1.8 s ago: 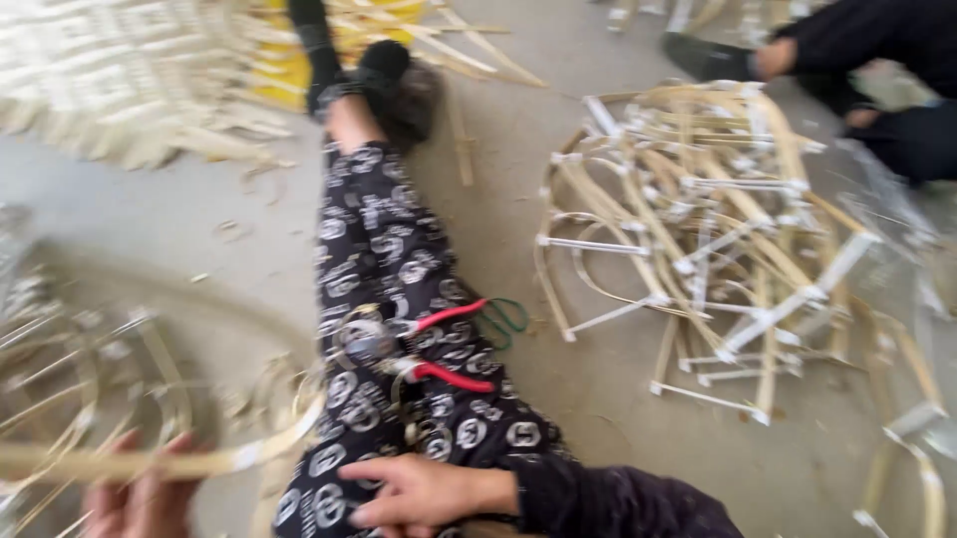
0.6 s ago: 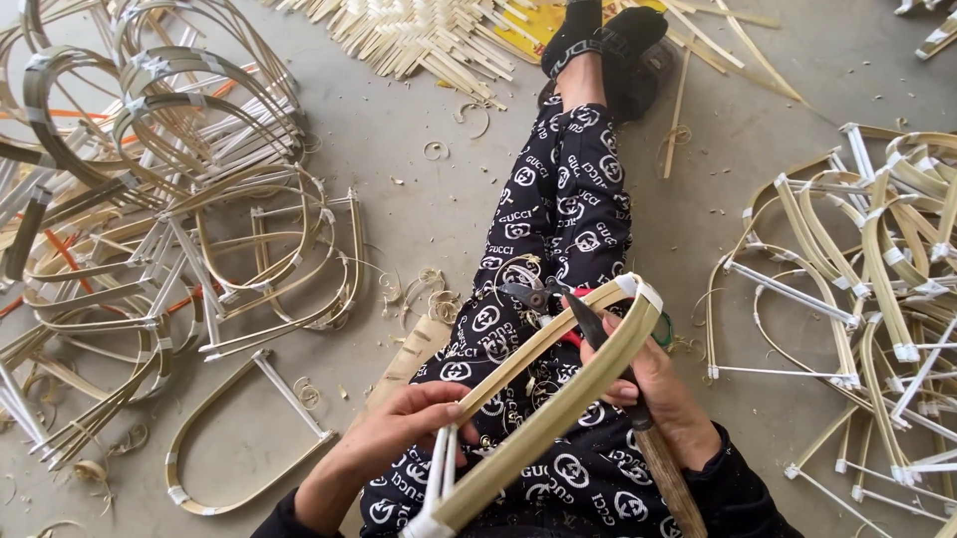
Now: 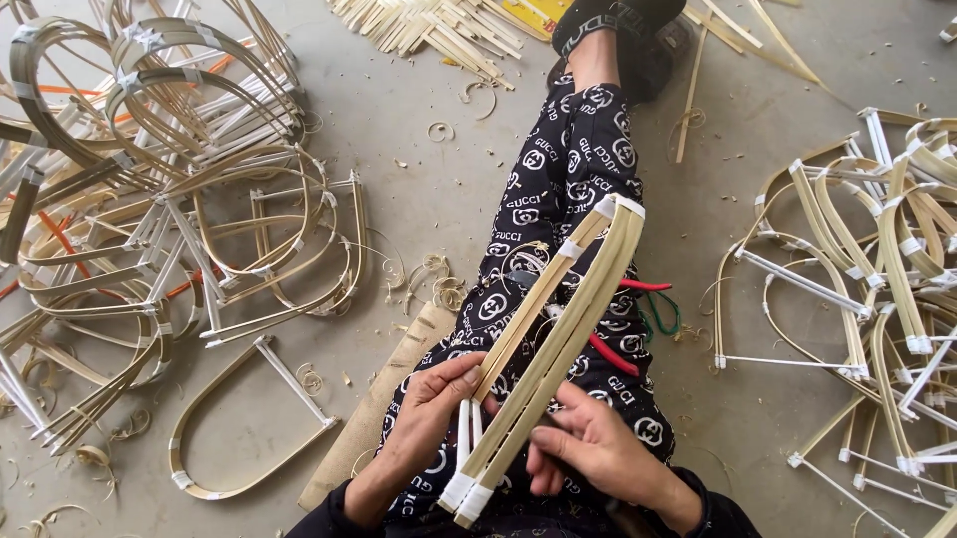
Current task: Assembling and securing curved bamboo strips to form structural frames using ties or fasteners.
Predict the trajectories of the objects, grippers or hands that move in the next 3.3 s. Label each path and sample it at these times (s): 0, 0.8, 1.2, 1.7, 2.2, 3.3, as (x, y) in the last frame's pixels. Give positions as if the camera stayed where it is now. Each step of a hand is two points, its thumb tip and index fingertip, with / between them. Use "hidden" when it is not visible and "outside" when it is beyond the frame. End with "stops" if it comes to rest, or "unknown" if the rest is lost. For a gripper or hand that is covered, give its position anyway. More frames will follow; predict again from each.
U-shaped bamboo frame with white crossbars: (541, 359) (592, 425) (633, 426) (618, 422) (667, 413) (619, 374)
knife with wooden handle: (616, 508) (545, 463) (513, 442) (555, 447) (519, 467) (549, 432)
left hand: (474, 373)/(496, 358) (474, 405)/(498, 400) (475, 387)/(497, 387) (464, 407)/(488, 411) (480, 405)/(504, 408) (454, 393)/(479, 388)
right hand: (540, 425)/(524, 406) (504, 461)/(496, 403) (501, 464)/(493, 414) (542, 448)/(538, 402) (530, 474)/(536, 408) (537, 417)/(532, 369)

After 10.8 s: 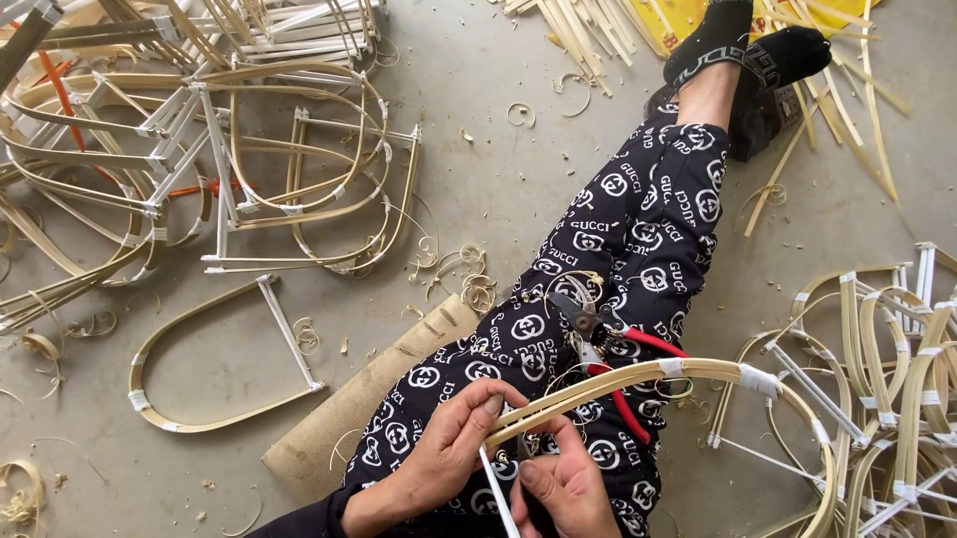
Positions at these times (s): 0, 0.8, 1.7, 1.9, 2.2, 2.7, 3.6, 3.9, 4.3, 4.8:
U-shaped bamboo frame with white crossbars: (665, 426) (631, 436) (632, 448) (609, 452) (613, 454) (622, 458) (632, 453) (640, 464) (629, 477) (576, 481)
knife with wooden handle: (529, 478) hidden (545, 495) (559, 484) (558, 494) (523, 500) (546, 481) (547, 500) (533, 510) (563, 503)
left hand: (498, 399)/(523, 406) (474, 424)/(497, 427) (469, 442)/(491, 447) (455, 449)/(475, 449) (480, 450)/(500, 452) (492, 454)/(516, 444) (516, 436)/(527, 440) (518, 442)/(526, 445) (508, 465)/(516, 473) (463, 480)/(474, 494)
right hand: (527, 462)/(530, 417) (507, 481)/(514, 412) (533, 469)/(524, 443) (554, 450)/(544, 428) (554, 461)/(552, 427) (520, 481)/(510, 438) (537, 462)/(535, 431) (534, 476)/(537, 431) (523, 489)/(514, 465) (555, 470)/(556, 437)

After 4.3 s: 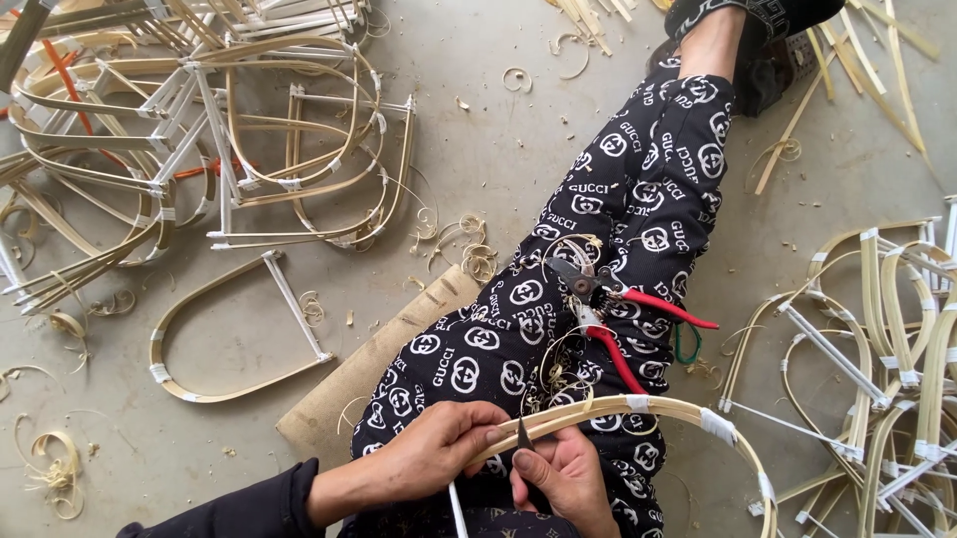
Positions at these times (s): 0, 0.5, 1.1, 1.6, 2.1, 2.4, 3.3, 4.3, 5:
U-shaped bamboo frame with white crossbars: (628, 441) (574, 446) (576, 443) (580, 443) (538, 460) (547, 456) (550, 470) (521, 480) (521, 453)
knife with wooden handle: (532, 475) (563, 469) (532, 473) (530, 472) (534, 486) (533, 483) (525, 500) (518, 506) (538, 430)
left hand: (503, 430)/(513, 438) (460, 446)/(472, 460) (488, 430)/(504, 442) (487, 427)/(493, 438) (435, 464)/(439, 483) (445, 455)/(445, 471) (441, 476)/(449, 486) (419, 497)/(432, 509) (451, 453)/(458, 477)
right hand: (522, 455)/(514, 433) (554, 437)/(557, 405) (521, 460)/(528, 408) (521, 460)/(539, 400) (525, 465)/(519, 437) (522, 470)/(531, 413) (519, 481)/(513, 432) (512, 484)/(500, 451) (524, 435)/(530, 397)

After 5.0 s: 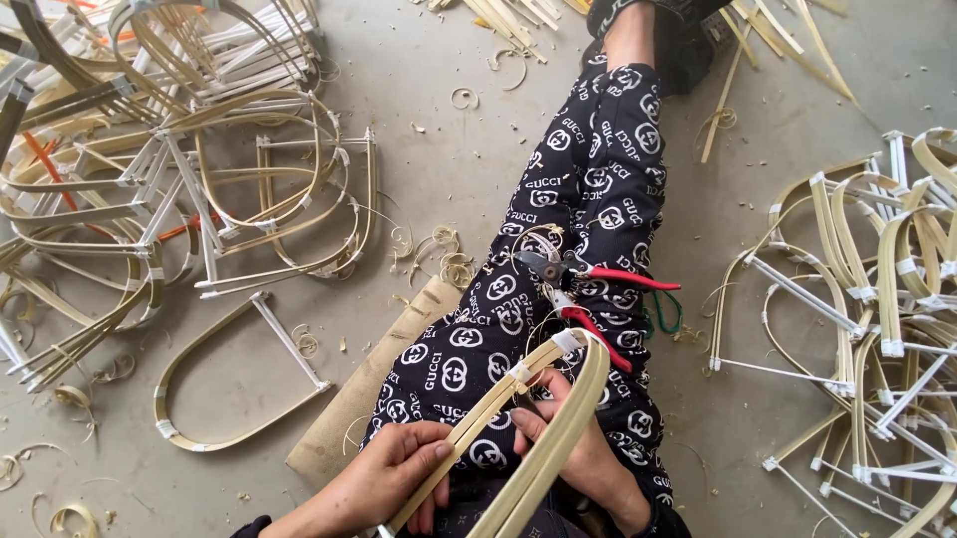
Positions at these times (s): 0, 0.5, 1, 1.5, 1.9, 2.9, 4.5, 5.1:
U-shaped bamboo frame with white crossbars: (516, 433) (521, 418) (412, 349) (498, 407) (478, 411) (479, 415) (527, 305) (554, 315)
knife with wooden handle: (529, 411) (541, 407) (606, 403) (601, 447) (582, 455) (597, 469) (536, 414) (536, 414)
left hand: (448, 443)/(459, 466) (460, 428)/(464, 456) (459, 400)/(486, 409) (441, 418)/(459, 411) (475, 374)/(496, 363) (472, 374)/(493, 372) (429, 283)/(434, 234) (489, 305)/(507, 286)
right hand: (516, 416)/(519, 382) (523, 418)/(534, 362) (556, 333)/(569, 287) (546, 355)/(539, 316) (518, 372)/(503, 345) (524, 373)/(510, 368) (637, 313)/(589, 295) (613, 345)/(593, 328)

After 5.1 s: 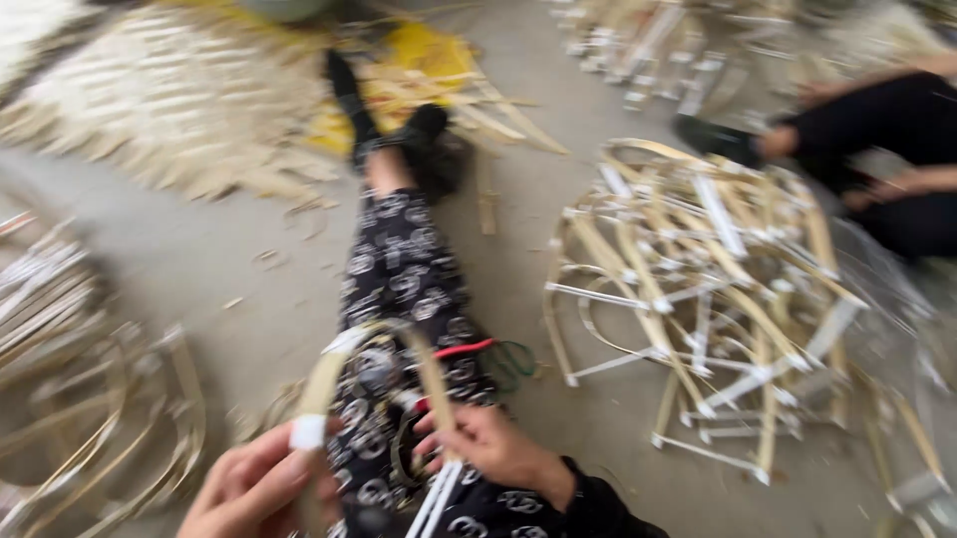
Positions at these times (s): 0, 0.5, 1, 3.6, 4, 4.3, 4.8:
U-shaped bamboo frame with white crossbars: (381, 426) (668, 271) hidden hidden hidden hidden hidden
U-shaped bamboo frame with white crossbars: hidden hidden hidden (375, 406) (357, 332) (372, 363) (350, 433)
right hand: (446, 426)/(429, 419) (668, 345)/(652, 327) (499, 397)/(486, 380) (462, 464)/(442, 473) (464, 391)/(423, 398) (425, 399)/(407, 375) (395, 529)/(386, 530)

